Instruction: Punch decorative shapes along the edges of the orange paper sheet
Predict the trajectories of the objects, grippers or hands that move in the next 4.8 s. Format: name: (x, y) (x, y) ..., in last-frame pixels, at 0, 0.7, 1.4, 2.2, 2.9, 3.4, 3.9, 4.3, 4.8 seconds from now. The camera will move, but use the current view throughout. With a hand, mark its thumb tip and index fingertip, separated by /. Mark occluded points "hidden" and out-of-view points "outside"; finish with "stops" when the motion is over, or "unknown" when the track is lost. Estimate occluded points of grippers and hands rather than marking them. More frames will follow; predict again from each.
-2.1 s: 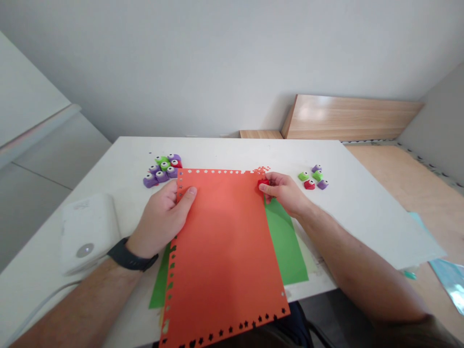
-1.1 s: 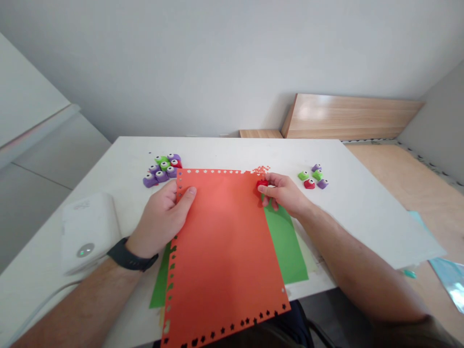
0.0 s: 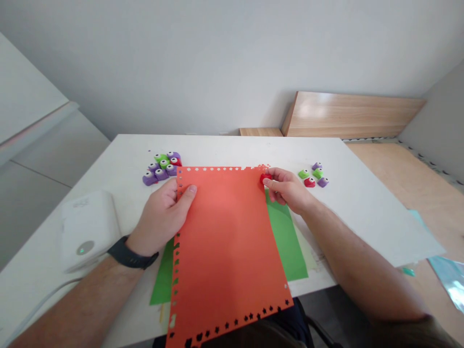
orange paper sheet with punched edges: (225, 238) (220, 240) (219, 242) (219, 242) (219, 242) (220, 242) (222, 246) (224, 252) (224, 258)
small red craft punch: (265, 180) (265, 183) (265, 184) (265, 184) (263, 185) (265, 182) (264, 185) (262, 187) (259, 189)
left hand: (201, 188)/(201, 178) (200, 185)/(200, 178) (199, 185)/(200, 178) (199, 185)/(199, 180) (200, 186)/(201, 179) (199, 186)/(200, 181) (199, 188)/(188, 171) (230, 184)/(229, 175) (229, 186)/(229, 190)
right hand: (261, 182)/(263, 178) (260, 186)/(261, 185) (260, 188)/(262, 186) (260, 189)/(261, 185) (260, 189)/(261, 187) (261, 186)/(263, 182) (258, 188)/(260, 187) (256, 192)/(256, 187) (254, 194)/(253, 187)

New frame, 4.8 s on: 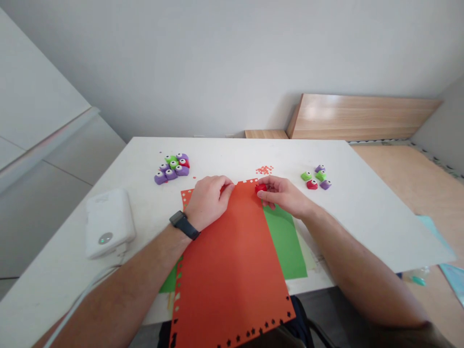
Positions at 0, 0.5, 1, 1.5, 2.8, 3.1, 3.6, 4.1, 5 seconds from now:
small red craft punch: (261, 189) (259, 193) (258, 193) (258, 192) (262, 187) (264, 188) (269, 190) (268, 192) (272, 186)
right hand: (255, 194)/(256, 187) (253, 198)/(254, 192) (253, 200)/(253, 193) (253, 198)/(253, 191) (257, 191)/(257, 186) (263, 188)/(258, 186) (255, 191)/(256, 196) (254, 193)/(257, 197) (258, 189)/(261, 192)

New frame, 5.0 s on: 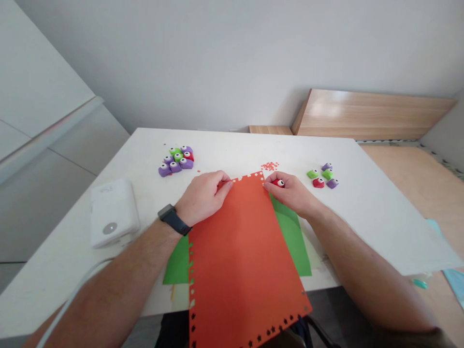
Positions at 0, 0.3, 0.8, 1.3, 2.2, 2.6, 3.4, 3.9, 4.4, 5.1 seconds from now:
orange paper sheet with punched edges: (239, 248) (237, 245) (233, 248) (239, 245) (232, 242) (229, 240) (227, 235) (228, 235) (229, 231) (230, 231)
small red craft punch: (278, 183) (281, 182) (281, 183) (284, 180) (286, 177) (284, 178) hidden hidden (279, 177) (275, 176)
left hand: (233, 183)/(231, 187) (228, 180)/(226, 186) (228, 180)/(226, 185) (223, 186)/(215, 183) unknown
right hand: (264, 184)/(266, 188) (266, 183)/(266, 185) (267, 186)/(265, 188) (271, 182)/(270, 186) (272, 177)/(273, 181) (274, 178)/(273, 181) (278, 179)/(268, 176) (282, 174)/(275, 166) (278, 168)/(273, 172) (276, 168)/(272, 171)

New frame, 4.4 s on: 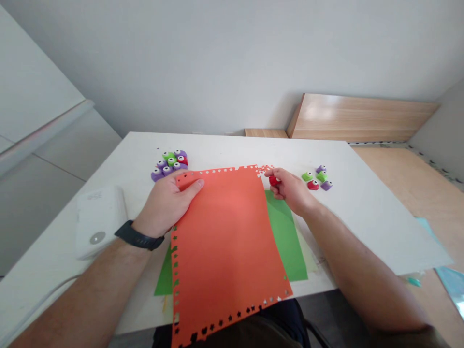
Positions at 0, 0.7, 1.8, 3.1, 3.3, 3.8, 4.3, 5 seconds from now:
small red craft punch: (274, 181) (269, 179) (269, 179) (264, 184) stops
right hand: (273, 171)/(268, 176) (270, 172)/(267, 174) (270, 172)/(269, 178) (263, 185)/(261, 182) stops

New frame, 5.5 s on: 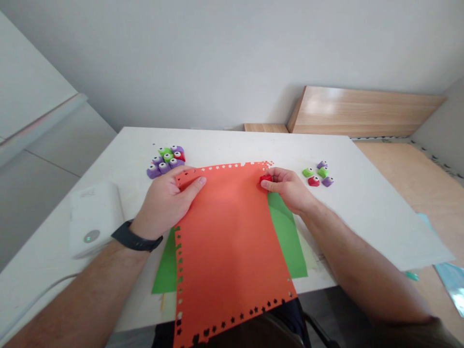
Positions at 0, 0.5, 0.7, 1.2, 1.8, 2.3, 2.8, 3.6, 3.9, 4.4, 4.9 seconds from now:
small red craft punch: (265, 181) (264, 181) (264, 180) (267, 177) (267, 179) (266, 180) (267, 179) (265, 183) (266, 182) (269, 180) (276, 182)
right hand: (259, 184)/(262, 179) (257, 185)/(260, 181) (258, 183)/(261, 180) (265, 180)/(263, 175) (265, 180)/(263, 176) (265, 182)/(263, 180) (266, 181)/(263, 179) (264, 186)/(262, 180) (265, 185)/(264, 180) (268, 180)/(266, 177) (276, 179)/(271, 178)

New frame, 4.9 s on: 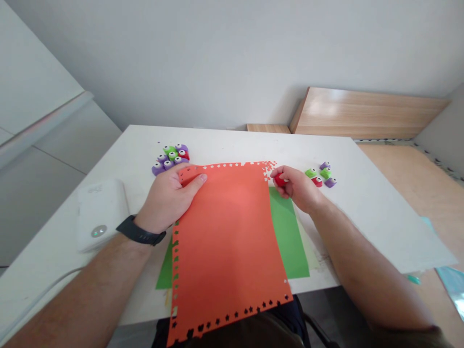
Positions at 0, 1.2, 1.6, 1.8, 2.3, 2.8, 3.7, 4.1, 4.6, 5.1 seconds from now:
orange paper sheet with punched edges: (225, 234) (225, 234) (225, 235) (225, 235) (226, 228) (227, 224) (227, 232) stops
small red craft punch: (279, 181) (286, 170) (282, 177) (280, 179) (270, 174) (269, 174) (288, 163) (321, 152) (295, 160) (297, 160)
right hand: (279, 178)/(275, 177) (276, 166)/(275, 168) (280, 169)/(275, 167) (273, 167)/(272, 168) (272, 169)/(266, 172) (272, 168)/(266, 170) (287, 159)/(287, 159) (315, 150)/(319, 148) (301, 155)/(294, 156) (301, 156)/(294, 157)

